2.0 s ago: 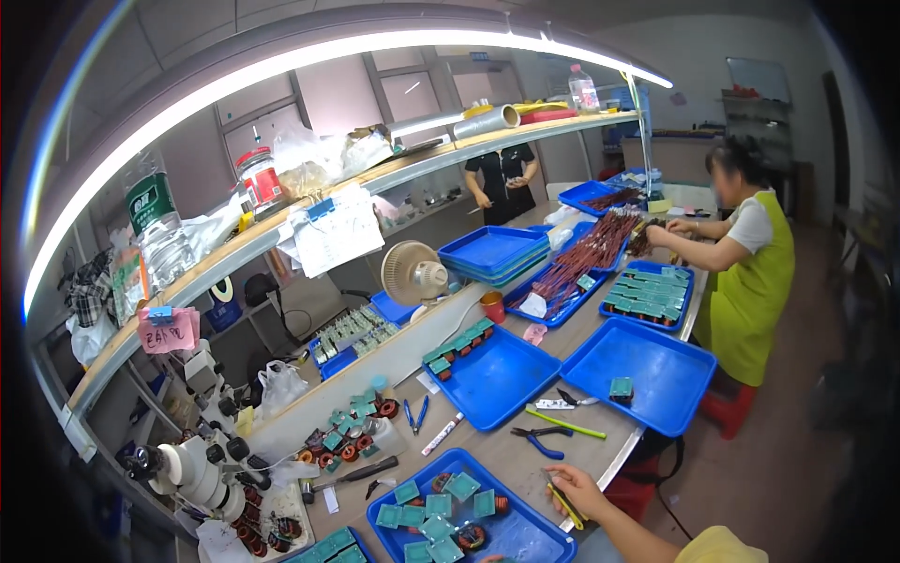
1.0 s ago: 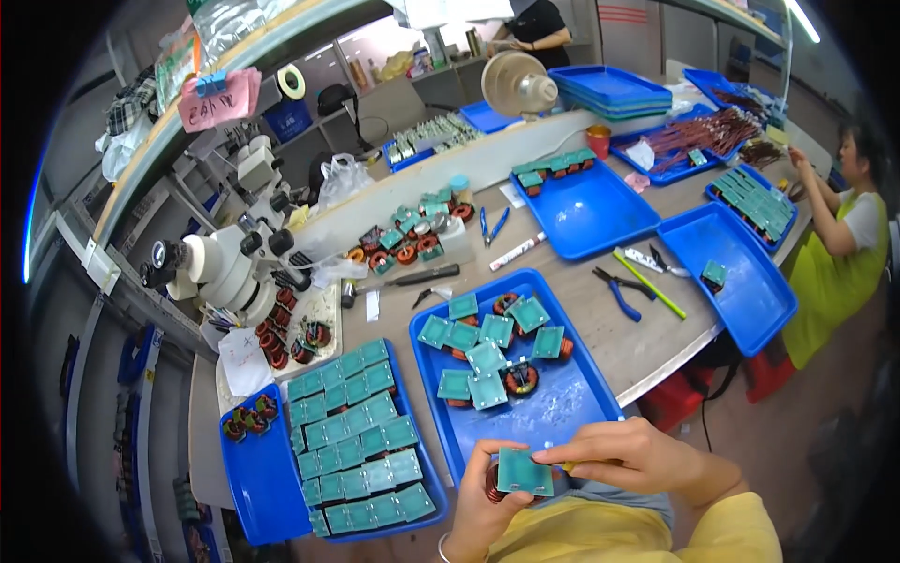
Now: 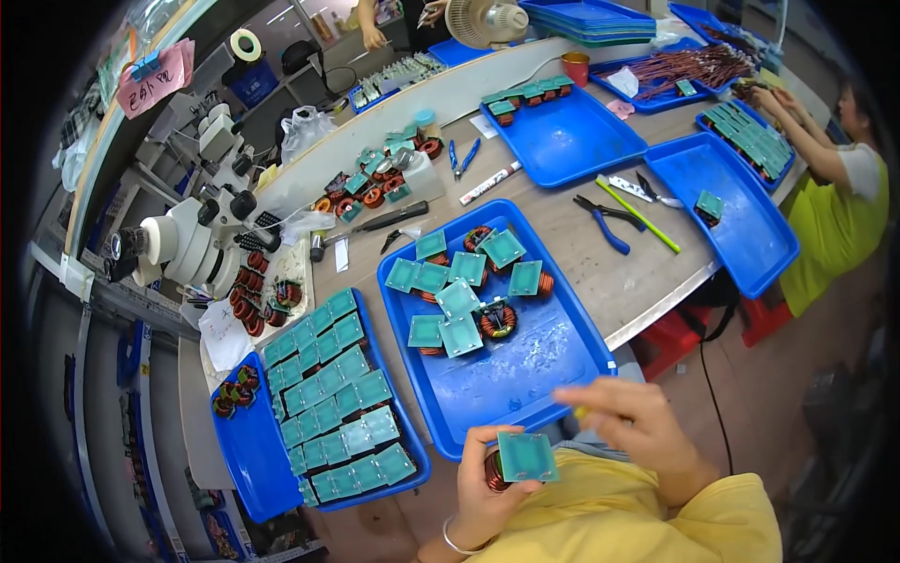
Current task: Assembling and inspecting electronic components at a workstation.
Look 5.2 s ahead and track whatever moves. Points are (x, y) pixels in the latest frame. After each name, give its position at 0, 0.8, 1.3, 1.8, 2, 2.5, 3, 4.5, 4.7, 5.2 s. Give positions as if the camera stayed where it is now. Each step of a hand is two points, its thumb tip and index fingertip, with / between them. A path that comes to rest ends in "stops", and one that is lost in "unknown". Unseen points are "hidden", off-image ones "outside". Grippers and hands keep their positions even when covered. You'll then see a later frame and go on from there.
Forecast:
yellow utility knife: (579, 411) (559, 430) (574, 387) (546, 465) (563, 440) (585, 407) (555, 455) (549, 451) (550, 453) (591, 387)
copper coil inductor with green base: (520, 460) (528, 432) (510, 455) (515, 476) (510, 476) (514, 474) (514, 471) (510, 462) stops
left hand: (542, 481)/(510, 431) (540, 442)/(512, 409) (530, 477)/(499, 427) (548, 501)/(501, 443) (537, 503)/(498, 442) (543, 502)/(501, 442) (531, 504)/(509, 439) (544, 493)/(497, 431) (547, 493)/(500, 431) (537, 495)/(500, 430)
right hand: (592, 408)/(571, 376) (564, 440)/(537, 412) (575, 406)/(553, 379) (556, 474)/(522, 452) (562, 452)/(534, 428) (581, 436)/(551, 409) (571, 464)/(530, 445) (561, 462)/(524, 442) (558, 462)/(524, 437) (588, 399)/(574, 356)

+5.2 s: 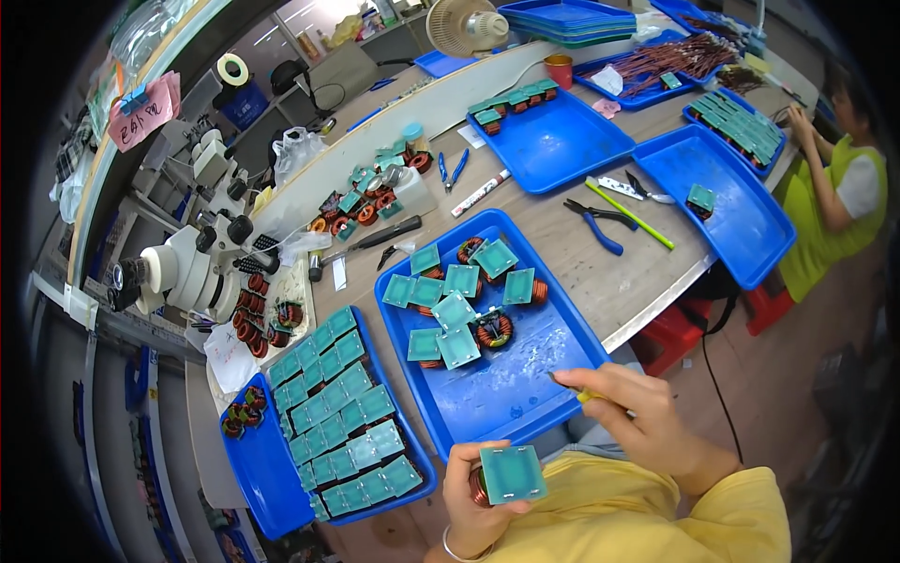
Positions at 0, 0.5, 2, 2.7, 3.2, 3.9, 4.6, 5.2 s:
yellow utility knife: (584, 396) (575, 416) (624, 331) (628, 311) (588, 387) (559, 457) (573, 450) (562, 455)
copper coil inductor with green base: (508, 476) (504, 477) (456, 467) (464, 447) (486, 447) (494, 449) (498, 461) (506, 475)
left hand: (537, 503)/(499, 441) (505, 506)/(501, 443) (386, 473)/(486, 453) (405, 442)/(495, 433) (425, 443)/(523, 415) (440, 435)/(502, 422) (445, 459)/(499, 430) (536, 515)/(482, 437)
right hand: (582, 408)/(564, 367) (580, 426)/(550, 397) (614, 301)/(598, 274) (627, 277)/(618, 258) (593, 386)/(569, 370) (579, 456)/(544, 450) (581, 443)/(546, 424) (575, 466)/(537, 446)

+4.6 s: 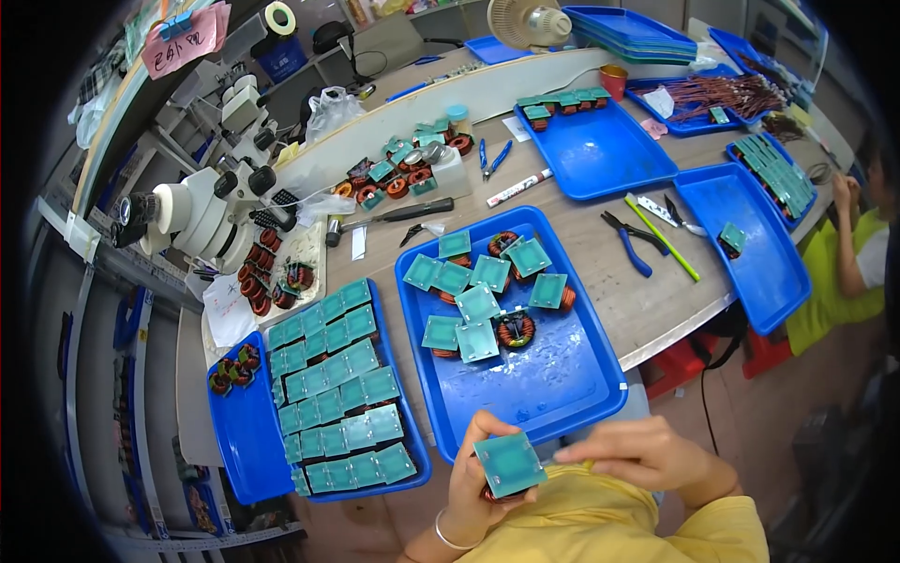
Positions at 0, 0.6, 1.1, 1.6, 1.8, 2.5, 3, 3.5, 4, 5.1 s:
yellow utility knife: (586, 464) (575, 468) (557, 467) (564, 457) (563, 450) (564, 446) (587, 450) (567, 456) (564, 456) (577, 429)
copper coil inductor with green base: (509, 466) (518, 481) (517, 474) (514, 460) (517, 458) (525, 452) (523, 452) (523, 459) (521, 459) (509, 455)
left hand: (458, 459)/(511, 433) (540, 525)/(495, 439) (543, 515)/(485, 442) (518, 495)/(494, 433) (535, 493)/(485, 432) (543, 485)/(484, 428) (501, 472)/(513, 430) (535, 494)/(494, 434) (539, 496)/(488, 430) (539, 483)/(485, 433)
right hand: (594, 459)/(565, 436) (584, 480)/(555, 457) (573, 475)/(546, 450) (572, 468)/(543, 440) (570, 459)/(545, 429) (572, 455)/(548, 428) (587, 457)/(562, 432) (574, 465)/(548, 438) (570, 469)/(546, 443) (566, 434)/(557, 412)

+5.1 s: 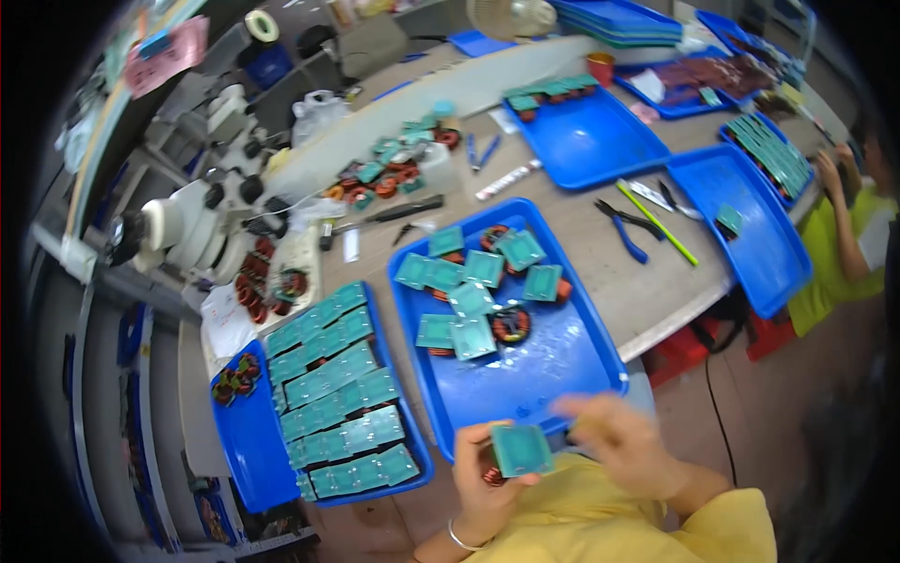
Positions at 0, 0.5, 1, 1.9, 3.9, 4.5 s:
yellow utility knife: (585, 424) (670, 334) (667, 337) (669, 334) (600, 463) hidden
copper coil inductor with green base: (516, 452) (240, 392) (249, 371) (260, 380) stops
copper coil inductor with green base: (436, 332) (436, 332) (436, 332) (433, 413) (516, 441) (530, 439)
left hand: (548, 479)/(494, 429) (255, 393)/(243, 393) (264, 361)/(246, 368) (465, 449)/(442, 368) (540, 480)/(492, 393) (530, 458)/(512, 398)
right hand: (575, 430)/(565, 407) (671, 299)/(672, 277) (668, 301)/(669, 281) (668, 306)/(669, 283) (592, 475)/(571, 455) unknown

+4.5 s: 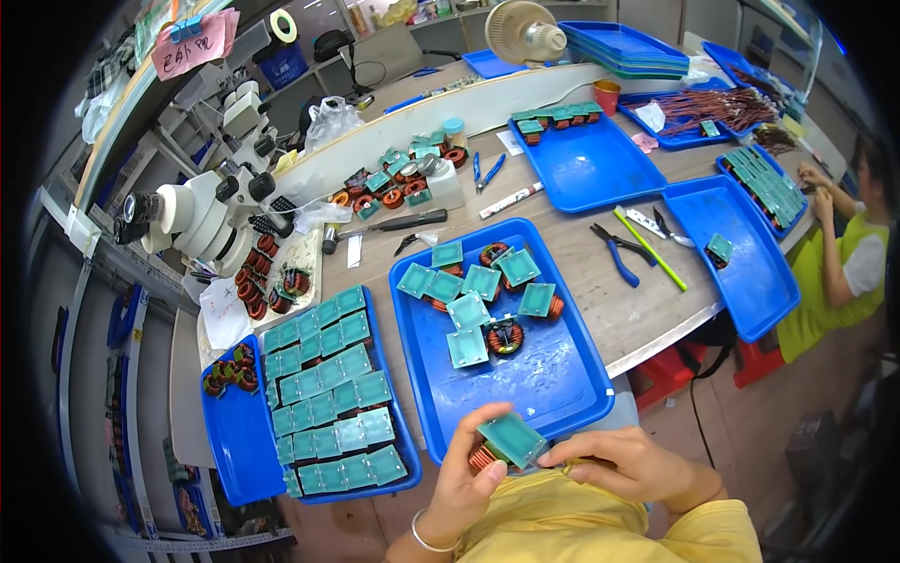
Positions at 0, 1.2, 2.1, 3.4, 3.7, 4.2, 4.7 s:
yellow utility knife: hidden (565, 467) (581, 445) (569, 445) (570, 446) (578, 440) (566, 433)
copper coil inductor with green base: (508, 442) (499, 451) (496, 446) (506, 456) (493, 460) (501, 457) (513, 434)
left hand: (508, 462)/(492, 406) (552, 483)/(496, 441) (535, 493)/(480, 412) (465, 477)/(506, 427) (419, 433)/(515, 444) (451, 415)/(528, 458) (472, 445)/(513, 414)

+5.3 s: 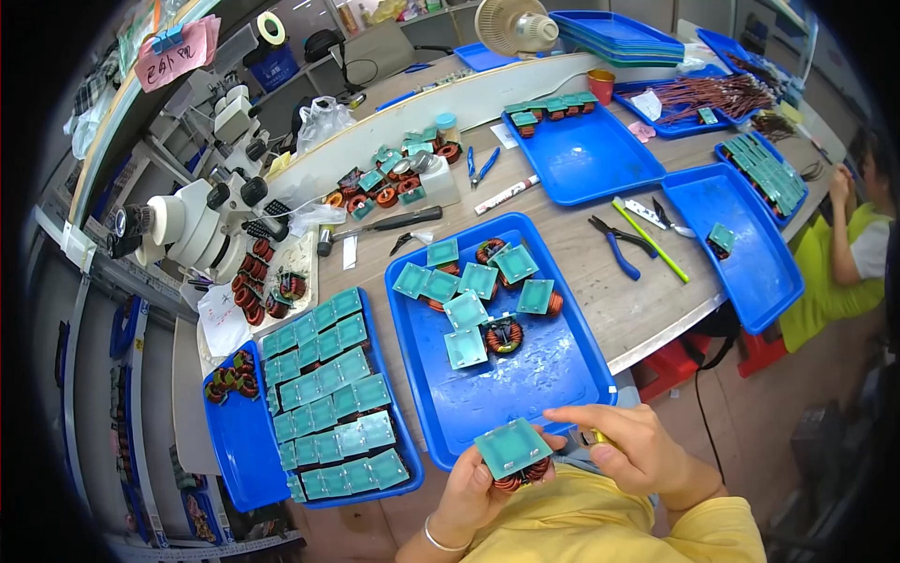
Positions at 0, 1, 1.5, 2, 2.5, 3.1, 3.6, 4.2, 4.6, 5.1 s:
yellow utility knife: (598, 438) (638, 349) (590, 370) (501, 401) (574, 400) (590, 458) (565, 487) (563, 495) (558, 485) (554, 477)
copper coil inductor with green base: (513, 452) (249, 412) stops
copper coil inductor with green base: (465, 348) (465, 348) (460, 358) (470, 419) (483, 441) (489, 454) (492, 467) (492, 468) (485, 461) (485, 452)
left hand: (478, 471)/(536, 427) (266, 427)/(240, 398) (252, 426)/(214, 405) (487, 445)/(444, 400) (483, 462)/(464, 424) (485, 452)/(473, 427) (528, 495)/(496, 447) (540, 500)/(494, 456) (536, 485)/(485, 451) (532, 475)/(481, 441)
right hand: (583, 454)/(561, 408) (638, 323)/(627, 321) (476, 373)/(445, 327) (485, 445)/(445, 376) (575, 415)/(549, 381) (572, 473)/(559, 440) (576, 499)/(548, 479) (577, 507)/(539, 484) (574, 494)/(532, 478) (568, 481)/(527, 464)

